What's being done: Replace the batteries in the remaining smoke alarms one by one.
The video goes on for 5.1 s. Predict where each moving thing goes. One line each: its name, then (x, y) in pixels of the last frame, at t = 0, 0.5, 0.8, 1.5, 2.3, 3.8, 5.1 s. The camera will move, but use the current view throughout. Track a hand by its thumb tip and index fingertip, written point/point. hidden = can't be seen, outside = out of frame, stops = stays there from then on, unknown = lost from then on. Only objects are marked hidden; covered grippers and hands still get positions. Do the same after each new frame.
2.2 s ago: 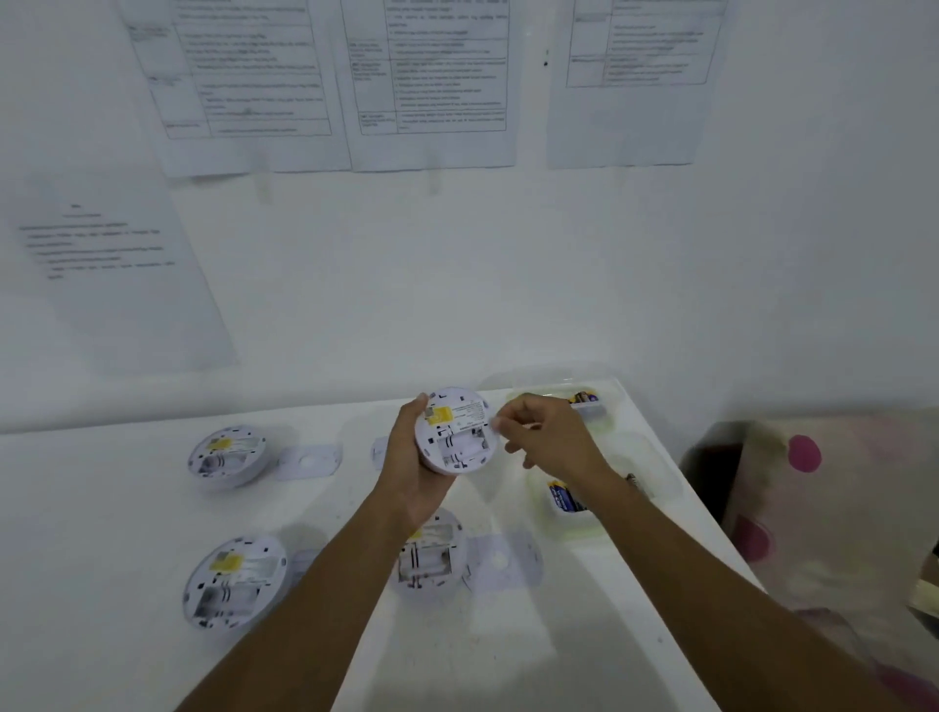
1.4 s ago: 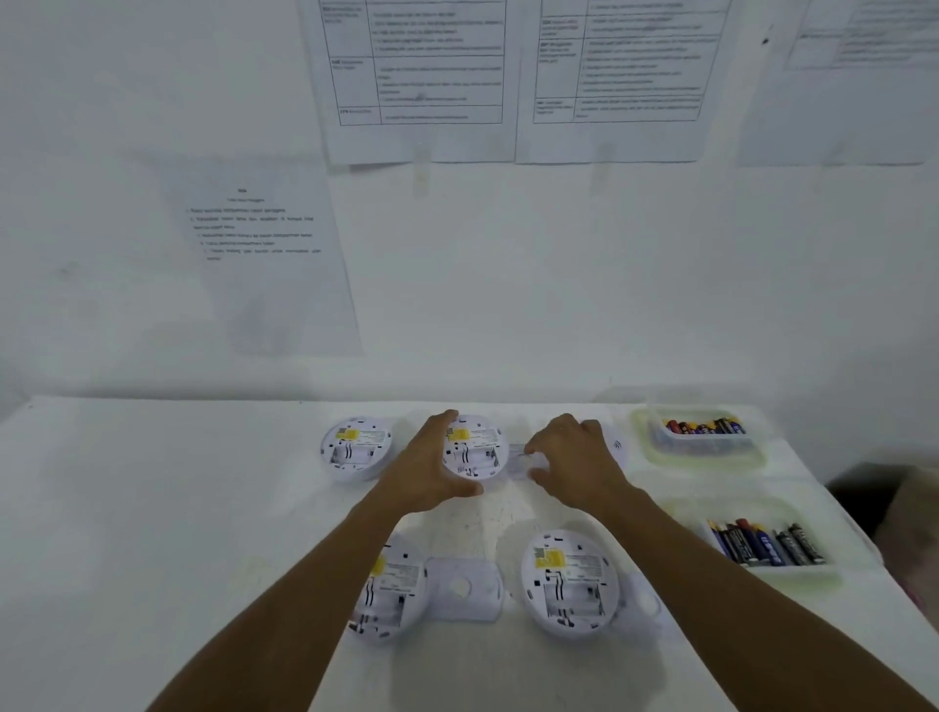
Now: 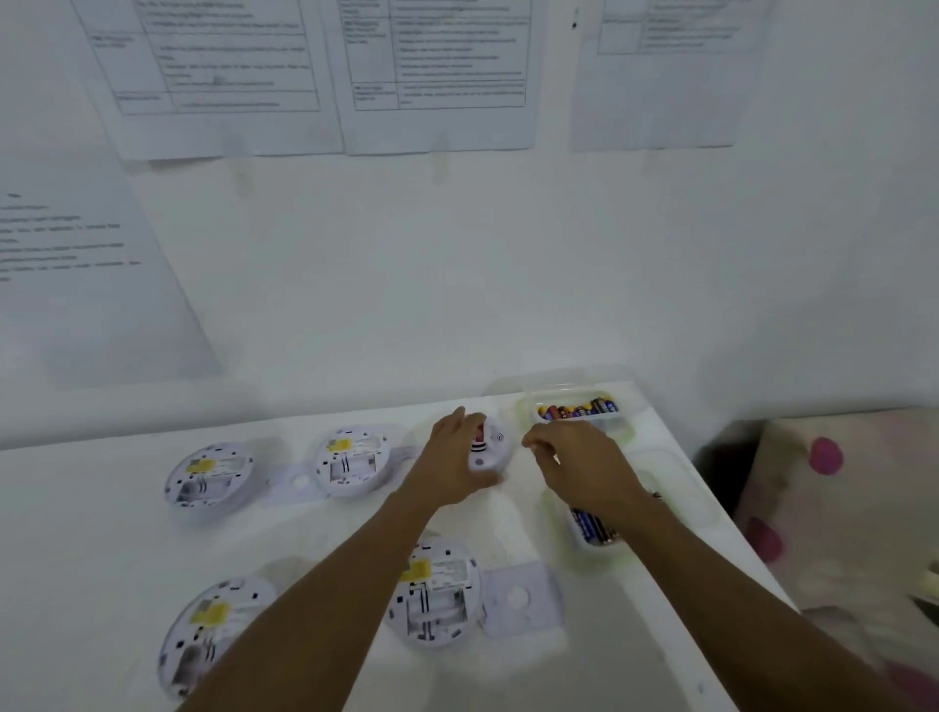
round white smoke alarm: (489, 445) (452, 436) (413, 444) (397, 454) (345, 453) (368, 451) (446, 481)
white plastic cover plate: hidden (455, 428) (429, 428) (428, 437) (471, 459) hidden (508, 455)
black AA battery: hidden hidden hidden hidden (382, 450) (401, 447) (563, 443)
black AA battery: hidden hidden hidden hidden (382, 462) (403, 459) (455, 473)
left hand: (509, 478)/(485, 429) (431, 403)/(464, 400) (399, 399)/(443, 401) (402, 407)/(443, 409) (340, 412)/(387, 409) (362, 410)/(408, 404) (415, 419)/(459, 409)
right hand: (538, 441)/(525, 445) (468, 441)/(470, 420) (420, 439)/(436, 408) (411, 461)/(437, 421) (488, 450)/(478, 433) (435, 436)/(433, 425) (558, 426)/(549, 417)

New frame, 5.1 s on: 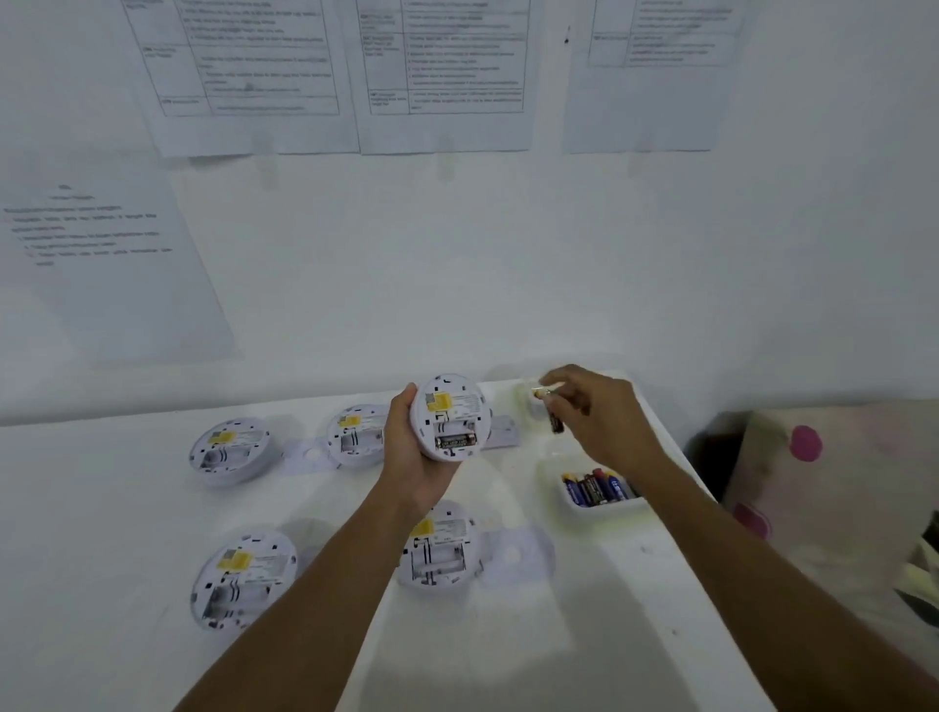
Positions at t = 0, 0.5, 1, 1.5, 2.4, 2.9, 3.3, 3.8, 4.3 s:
round white smoke alarm: (450, 417) (497, 426) (488, 422) (475, 423) (497, 419) (490, 409) (489, 393) (486, 391) (483, 385)
black AA battery: (456, 440) (501, 450) (497, 445) (488, 445) hidden hidden hidden hidden hidden
left hand: (421, 390)/(460, 385) (468, 393)/(505, 391) (452, 388)/(497, 390) (442, 393)/(486, 391) (470, 386)/(504, 384) (460, 375)/(500, 377) (461, 360)/(495, 366) (457, 358)/(489, 365) (450, 356)/(489, 356)
right hand: (549, 398)/(542, 389) (629, 450)/(620, 455) (532, 445)/(520, 441) (517, 450)/(508, 444) (614, 465)/(620, 458) (607, 393)/(604, 398) (589, 381)/(589, 375) (591, 384)/(581, 378) (523, 382)/(534, 374)

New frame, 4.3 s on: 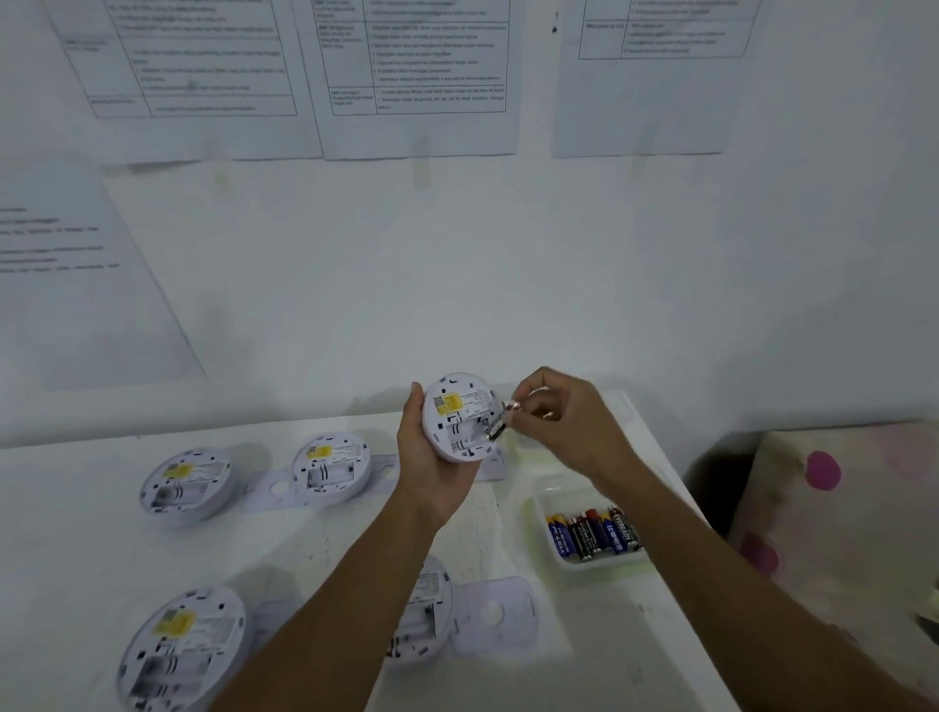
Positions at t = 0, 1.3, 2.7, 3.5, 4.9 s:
round white smoke alarm: (462, 417) (450, 415) (434, 430) (356, 449) (377, 452)
white plastic cover plate: (490, 465) (490, 465) (490, 465) (490, 465) (403, 443)
black AA battery with red trim: (502, 423) (457, 437) (438, 459) (364, 472) hidden
black AA battery: hidden hidden (437, 445) (361, 460) hidden
left hand: (424, 386)/(470, 383) (414, 384)/(454, 384) (401, 399)/(454, 403) (311, 417)/(362, 411) (339, 416)/(393, 416)
right hand: (504, 418)/(517, 409) (591, 401)/(574, 400) (451, 444)/(446, 435) (448, 457)/(447, 433) (383, 429)/(385, 421)

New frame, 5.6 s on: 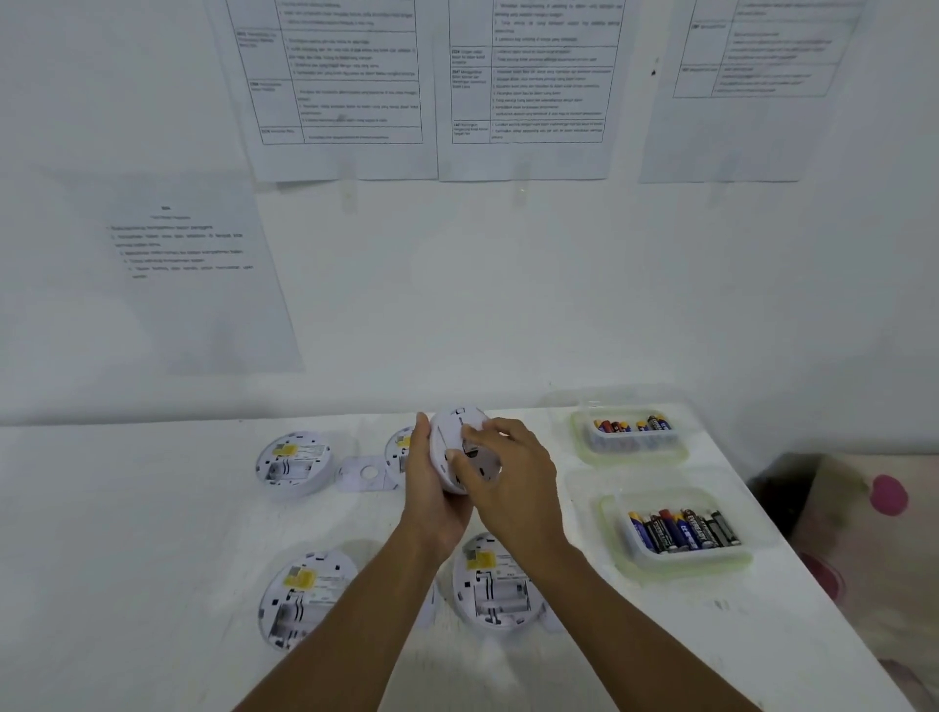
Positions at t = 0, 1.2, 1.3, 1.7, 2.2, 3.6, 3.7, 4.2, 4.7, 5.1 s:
round white smoke alarm: (398, 452) (398, 452) (398, 452) (398, 452) (398, 452) (428, 439) (435, 435) (496, 424) (527, 415) (527, 415)
round white smoke alarm: (462, 448) (449, 442) (465, 451) (504, 438) (534, 459) (552, 457) stops
left hand: (427, 415)/(474, 419) (414, 404)/(462, 404) (429, 403)/(474, 403) (500, 468)/(475, 421) (529, 490)/(507, 428) (439, 465)/(399, 399) (403, 416)/(419, 411) (464, 404)/(506, 401) (502, 391)/(542, 390) (502, 391)/(538, 392)
right hand: (452, 452)/(463, 428) (466, 414)/(465, 429) (467, 422)/(474, 426) (529, 432)/(531, 419) (551, 498)/(556, 454) (455, 440)/(459, 431) (460, 436)/(462, 426) (551, 408)/(540, 405) (635, 425)/(626, 412) (629, 424)/(624, 424)

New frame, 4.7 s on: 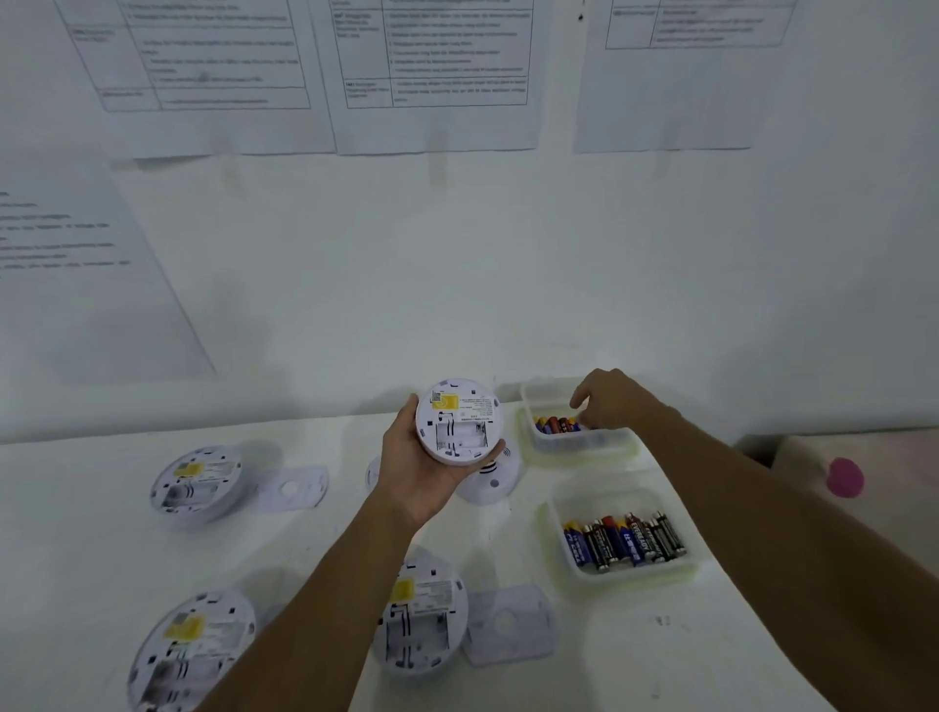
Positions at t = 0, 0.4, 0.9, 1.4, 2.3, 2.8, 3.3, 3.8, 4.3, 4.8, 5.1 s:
round white smoke alarm: (458, 420) (464, 416) (443, 431) (362, 451) (413, 422) (449, 411) (442, 425) (410, 452) (387, 460) (270, 457) (236, 457)
blue and yellow AA battery: hidden hidden (482, 415) (406, 452) (437, 441) (462, 439) (459, 447) (417, 454) (374, 460) (332, 467) (312, 469)
blue and yellow AA battery: hidden hidden hidden hidden hidden hidden (483, 411) (429, 455) (427, 455) (329, 455) (309, 456)
left hand: (426, 397)/(473, 393) (427, 396)/(471, 393) (417, 403)/(456, 393) (362, 411)/(411, 397) (398, 399)/(438, 386) (426, 397)/(466, 388) (422, 402)/(464, 393) (395, 419)/(444, 416) (386, 424)/(424, 404) (287, 427)/(331, 407) (260, 428)/(309, 414)
right hand: (582, 422)/(574, 407) (576, 421)/(571, 421) (488, 406)/(493, 397) (425, 452)/(426, 439) (596, 406)/(593, 404) (577, 429)/(577, 420) (490, 408)/(494, 391) (429, 461)/(430, 455) (401, 464)/(463, 408) (385, 451)/(393, 436) (383, 495)/(384, 460)

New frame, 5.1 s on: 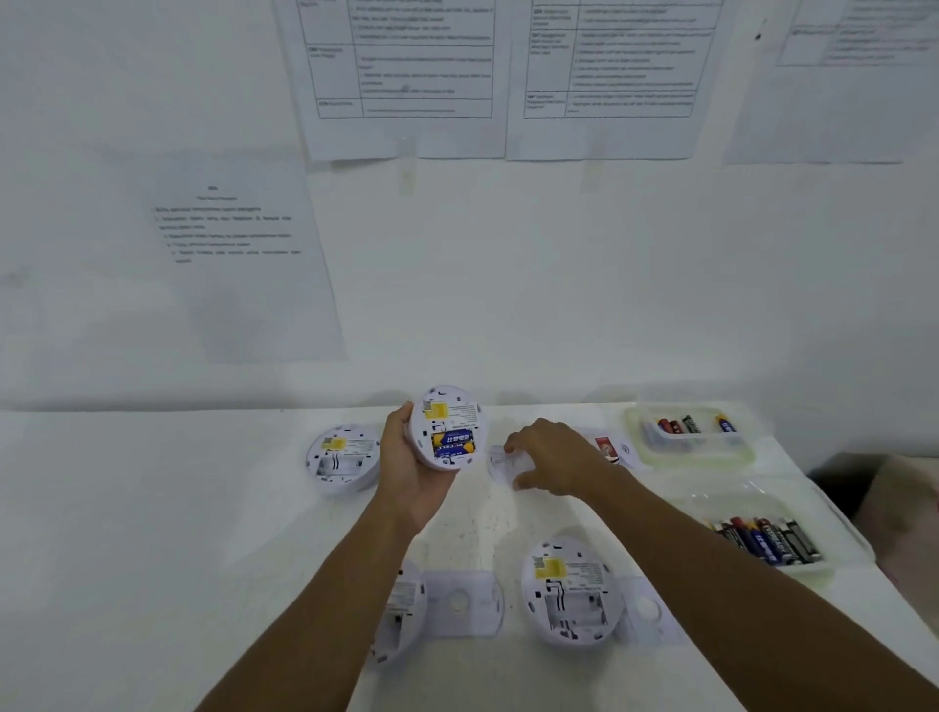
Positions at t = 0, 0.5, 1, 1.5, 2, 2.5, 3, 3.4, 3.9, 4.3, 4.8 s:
round white smoke alarm: (448, 427) (443, 427) (482, 429) (481, 436) (491, 444) (497, 450) (498, 453) (498, 461) (498, 458) (515, 453) (515, 453)
white plastic cover plate: (509, 464) (510, 443) (493, 428) (496, 443) (507, 450) hidden hidden hidden hidden hidden hidden
left hand: (415, 408)/(451, 399) (410, 408)/(444, 397) (449, 415)/(489, 401) (457, 422)/(495, 419) (473, 428)/(508, 417) (459, 412)/(501, 404) (470, 443)/(463, 436) (491, 502)/(478, 454) (495, 483)/(481, 453) (390, 476)/(353, 415) (379, 485)/(346, 429)
right hand: (511, 480)/(507, 448) (524, 438)/(520, 441) (498, 418)/(507, 402) (478, 456)/(487, 424) (492, 446)/(512, 430) (510, 419)/(520, 417) (531, 454)/(530, 442) (517, 494)/(516, 464) (508, 485)/(514, 428) (437, 462)/(435, 427) (385, 455)/(391, 445)

